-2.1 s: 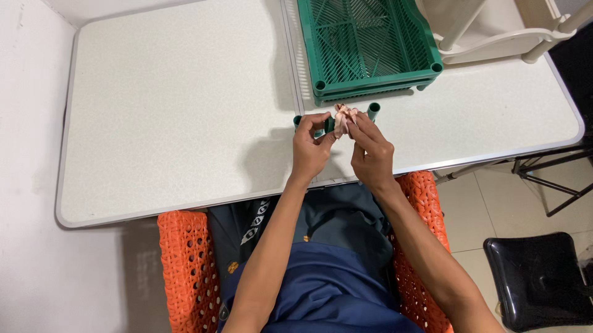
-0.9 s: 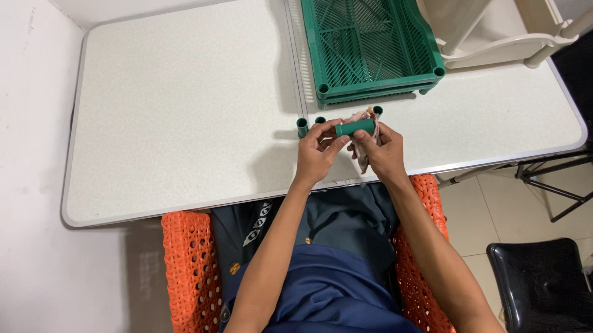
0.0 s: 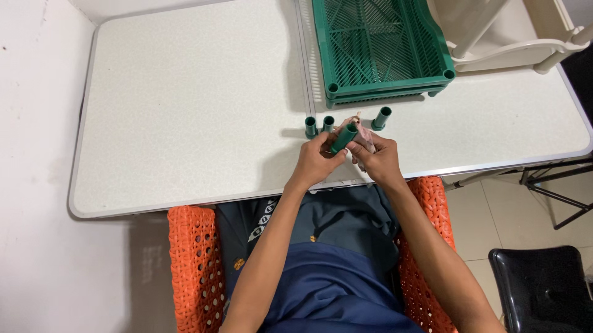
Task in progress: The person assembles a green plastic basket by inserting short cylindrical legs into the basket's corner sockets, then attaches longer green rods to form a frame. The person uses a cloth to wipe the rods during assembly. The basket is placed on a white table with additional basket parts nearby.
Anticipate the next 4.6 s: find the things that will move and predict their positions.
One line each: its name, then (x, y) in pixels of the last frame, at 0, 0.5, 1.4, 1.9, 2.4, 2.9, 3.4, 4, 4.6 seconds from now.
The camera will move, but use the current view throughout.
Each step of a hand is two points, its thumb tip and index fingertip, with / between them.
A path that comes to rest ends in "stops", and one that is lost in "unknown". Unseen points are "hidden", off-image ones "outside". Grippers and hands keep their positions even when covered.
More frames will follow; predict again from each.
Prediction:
stained pinkish cloth: (362, 137) (350, 142) (392, 116) (393, 117) (392, 117) (375, 126) (347, 131) (335, 134) (333, 129)
short green plastic leg: (344, 138) (296, 127) stops
short green plastic leg: (381, 118) (381, 118) (379, 114) (378, 112) (364, 123) (353, 141) (330, 139) (333, 149) (330, 145)
left hand: (344, 154)/(340, 141) (301, 137)/(292, 130) (341, 132)/(340, 119) (372, 139)/(366, 106) (371, 140)/(358, 115) (345, 154)/(355, 132) (336, 142)/(337, 126) (338, 133)/(344, 138) (336, 141)/(341, 141)
right hand: (349, 144)/(347, 140) (347, 149)/(346, 146) (392, 124)/(386, 121) (390, 122)/(387, 112) (388, 123)/(382, 113) (369, 129)/(363, 125) (351, 148)/(344, 119) (350, 147)/(334, 123) (346, 149)/(334, 125)

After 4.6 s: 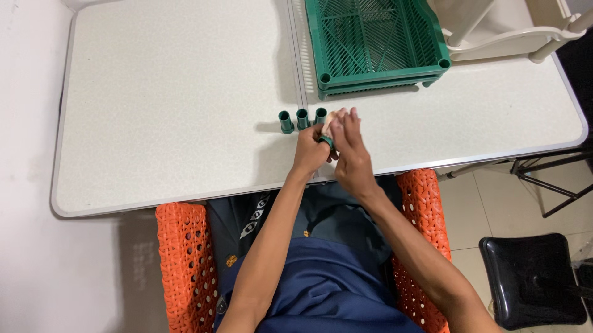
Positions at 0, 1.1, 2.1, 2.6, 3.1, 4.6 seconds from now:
stained pinkish cloth: (331, 123) (322, 131) (327, 132) (325, 134) (322, 135) (338, 125)
short green plastic leg: (327, 140) (337, 127) hidden hidden hidden (331, 143)
left hand: (333, 135)/(338, 136) (336, 129)/(333, 133) (338, 131)/(333, 121) (338, 130)/(338, 120) (331, 127)/(336, 124) (339, 135)/(339, 129)
right hand: (343, 143)/(332, 119) (339, 148)/(323, 130) (342, 146)/(330, 126) (339, 148)/(329, 126) (340, 148)/(324, 128) (349, 146)/(338, 118)

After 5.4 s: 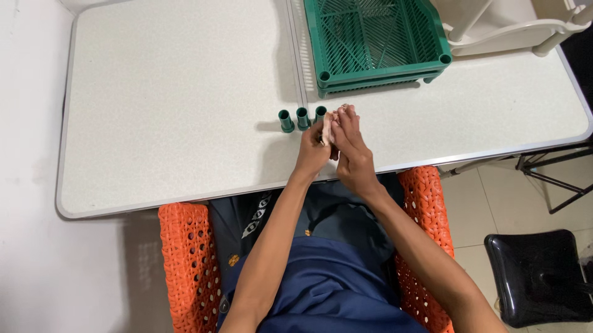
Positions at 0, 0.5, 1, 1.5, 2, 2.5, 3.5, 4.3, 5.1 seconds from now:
stained pinkish cloth: (328, 129) (351, 122) (351, 135) (370, 124) (384, 135) stops
short green plastic leg: (335, 137) (338, 134) (336, 131) (314, 145) (283, 133) (181, 145) (155, 132) (162, 142) (162, 142)
left hand: (335, 126)/(340, 129) (337, 137)/(338, 139) (335, 130)/(328, 137) (310, 153)/(319, 144) (281, 142)/(280, 129) (197, 153)/(186, 138) (170, 146)/(157, 131) (180, 142)/(136, 131) (301, 141)/(294, 114)
right hand: (344, 143)/(331, 122) (359, 138)/(356, 110) (354, 139)/(346, 114) (372, 129)/(377, 110) (282, 127)/(284, 113) (180, 150)/(171, 128) (154, 138)/(151, 122) (187, 139)/(189, 129) (300, 137)/(297, 134)

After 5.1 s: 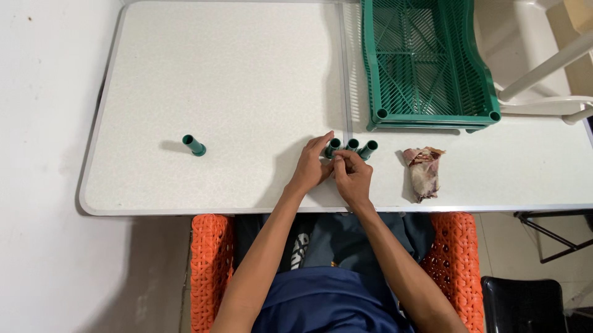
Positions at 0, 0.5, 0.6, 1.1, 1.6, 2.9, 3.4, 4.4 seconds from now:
short green plastic leg: (332, 148) (296, 137) (286, 133) (278, 132) stops
short green plastic leg: (352, 146) (352, 146) (352, 146) (352, 146) (352, 146) (334, 134) (249, 100) (242, 105)
short green plastic leg: (367, 150) (367, 150) (367, 150) (367, 150) (367, 150) (350, 134) (291, 95) (277, 84)
left hand: (336, 160)/(333, 133) (300, 146)/(297, 129) (289, 142)/(283, 123) (280, 139)/(275, 126) (286, 144)/(266, 119) (339, 142)/(334, 124) (257, 106)/(247, 92) (249, 110)/(241, 98)
right hand: (338, 157)/(335, 154) (299, 148)/(305, 135) (287, 144)/(291, 129) (275, 135)/(280, 127) (281, 138)/(288, 127) (349, 137)/(356, 124) (292, 98)/(294, 86) (277, 89)/(280, 78)

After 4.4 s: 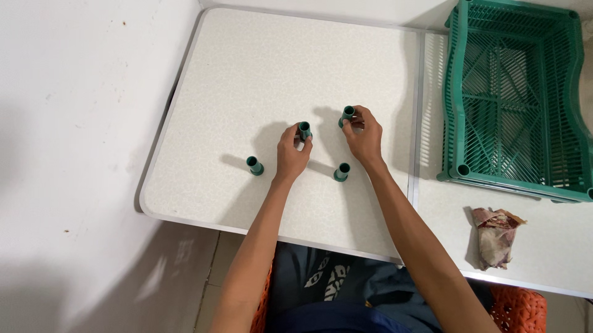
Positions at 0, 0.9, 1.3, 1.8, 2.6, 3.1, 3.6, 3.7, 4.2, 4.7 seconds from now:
short green plastic leg: (305, 131) (306, 130) (309, 128) (313, 111) (302, 86) (277, 63) (275, 59) (275, 57) (278, 50) (278, 50)
short green plastic leg: (347, 116) (344, 112) (345, 102) (344, 92) (353, 67) (359, 60) stops
left hand: (311, 138)/(304, 124) (311, 137)/(305, 124) (314, 135)/(308, 124) (318, 119)/(311, 110) (306, 97)/(299, 88) (281, 76)/(272, 65) (280, 70)/(272, 64) (281, 70)/(267, 62) (291, 92)/(273, 78) (341, 77)/(335, 62)
right hand: (345, 121)/(350, 109) (341, 128)/(343, 124) (340, 126)/(344, 112) (328, 121)/(340, 102) (332, 98)/(347, 80) (320, 100)/(332, 87) (322, 100)/(333, 87) (322, 100)/(334, 87) (330, 102)/(332, 96) (359, 117)/(358, 111)

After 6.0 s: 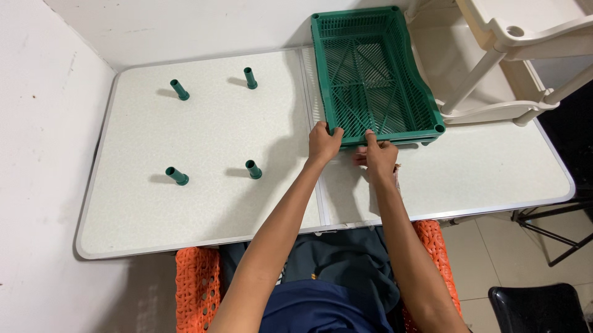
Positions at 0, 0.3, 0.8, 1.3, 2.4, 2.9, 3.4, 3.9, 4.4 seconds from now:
green plastic basket: (371, 79) (375, 80) (369, 76) (367, 79) (363, 76) (364, 77) (361, 79) (366, 74) (365, 60)
left hand: (339, 128)/(330, 132) (341, 126)/(333, 129) (343, 123)/(331, 125) (326, 123)/(320, 123) (328, 126)/(317, 121) (325, 127)/(315, 122) (322, 131)/(319, 127) (322, 128)/(316, 122) (320, 121)/(313, 112)
right hand: (370, 130)/(367, 144) (372, 132)/(367, 140) (371, 129)/(367, 135) (418, 130)/(422, 143) (417, 129)/(422, 139) (413, 131)/(421, 134) (398, 131)/(417, 130) (417, 116)/(426, 111) (416, 107)/(422, 106)

